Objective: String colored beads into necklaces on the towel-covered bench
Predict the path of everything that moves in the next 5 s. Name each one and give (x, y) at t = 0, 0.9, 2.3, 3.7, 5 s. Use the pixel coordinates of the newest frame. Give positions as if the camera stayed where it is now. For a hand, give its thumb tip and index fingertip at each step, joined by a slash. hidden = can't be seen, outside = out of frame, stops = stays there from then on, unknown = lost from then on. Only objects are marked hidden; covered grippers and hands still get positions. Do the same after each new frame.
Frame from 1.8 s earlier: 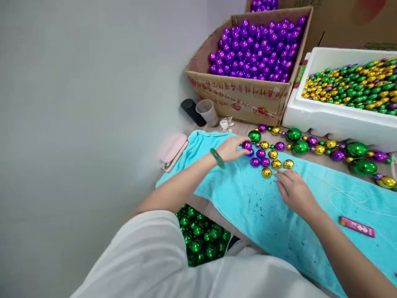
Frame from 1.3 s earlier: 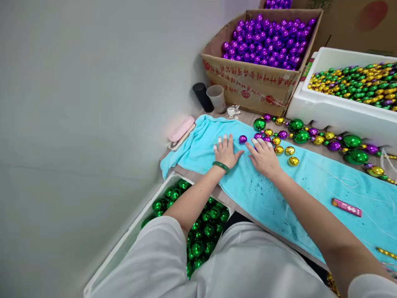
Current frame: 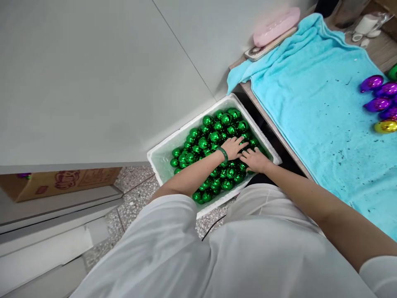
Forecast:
three large green beads: hidden (257, 152) (361, 109) (367, 94) (367, 94)
pair of large green beads: hidden hidden hidden (340, 48) (340, 83)
left hand: (242, 156)/(248, 145) (236, 151)/(243, 138) (227, 140)/(224, 130) (360, 46)/(341, 51) outside
right hand: (247, 170)/(241, 159) (252, 151)/(252, 141) (343, 139)/(358, 120) (359, 149)/(357, 138) outside

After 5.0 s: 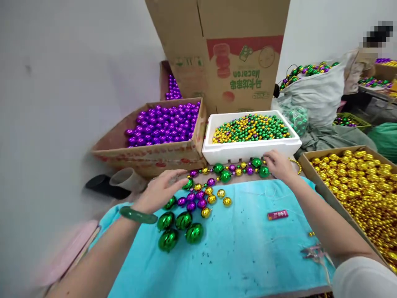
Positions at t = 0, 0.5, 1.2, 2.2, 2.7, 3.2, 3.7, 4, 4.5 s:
left hand: (186, 182)/(186, 175) (261, 216)/(262, 206) (256, 216)/(256, 208) (243, 193)/(244, 190) (240, 192)/(243, 195) (244, 202)/(244, 200) (245, 212)/(245, 208) stops
right hand: (266, 159)/(262, 158) (268, 125)/(274, 121) (268, 121)/(271, 123) (260, 171)/(242, 182) (259, 174)/(241, 183) (246, 193)/(244, 194) (261, 143)/(260, 141) (263, 135)/(265, 131) (266, 143)/(264, 139)

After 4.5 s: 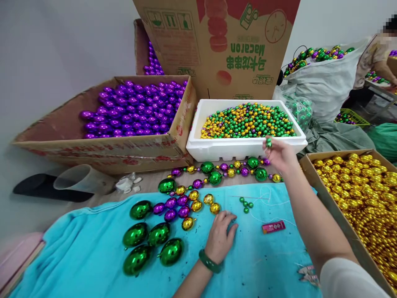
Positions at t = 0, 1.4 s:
few small green beads: (268, 143) (261, 194)
left hand: (236, 224)/(238, 219) (178, 263)/(179, 249)
right hand: (269, 142)/(268, 137) (275, 177)/(260, 179)

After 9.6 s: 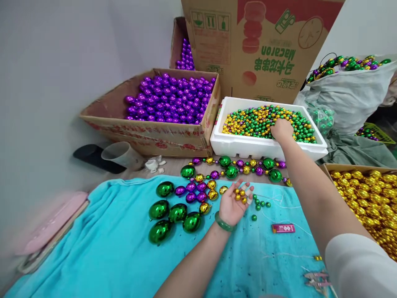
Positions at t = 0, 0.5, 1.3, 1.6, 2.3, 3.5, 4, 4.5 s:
handful of small gold beads: (240, 195) (239, 189) (241, 198) (242, 199) (243, 202) (256, 213) (273, 221) (261, 220)
small gold bead: hidden hidden hidden hidden (251, 206) (309, 219) hidden hidden
needle with white thread: (262, 191) (262, 191) (259, 197) (250, 198) (252, 207) (318, 223) hidden hidden
left hand: (236, 184)/(242, 181) (227, 177)/(239, 170) (230, 183)/(241, 176) (231, 184)/(241, 176) (230, 186)/(243, 179) (256, 200)/(266, 204) (273, 217)/(283, 212) (263, 212)/(268, 209)
right hand: (272, 128)/(276, 126) (247, 178)/(245, 175) (264, 201)/(261, 199) (253, 210)/(251, 205) (249, 214)/(248, 204) (305, 227)/(305, 217) unknown

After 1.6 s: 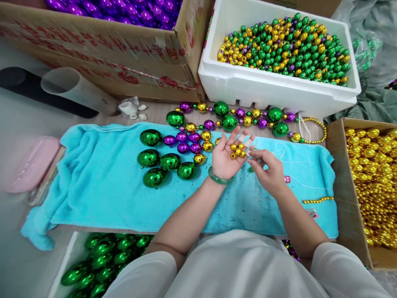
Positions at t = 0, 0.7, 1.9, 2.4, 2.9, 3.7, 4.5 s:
handful of small gold beads: (238, 151) (239, 154) (252, 165) (269, 173) (257, 172) (247, 143) (246, 144)
small gold bead: hidden (247, 158) (309, 173) hidden hidden hidden hidden
small gold bead: hidden hidden hidden hidden hidden (310, 77) (253, 140)
needle with white thread: (248, 150) (250, 159) (321, 177) hidden hidden hidden (262, 129)
left hand: (225, 134)/(238, 126) (225, 136)/(240, 129) (253, 153)/(265, 157) (269, 169)/(281, 165) (260, 164)/(265, 162) (243, 130)/(254, 130) (235, 127)/(253, 125)
right hand: (249, 162)/(248, 157) (244, 165)/(244, 156) (303, 180)/(305, 171) unknown

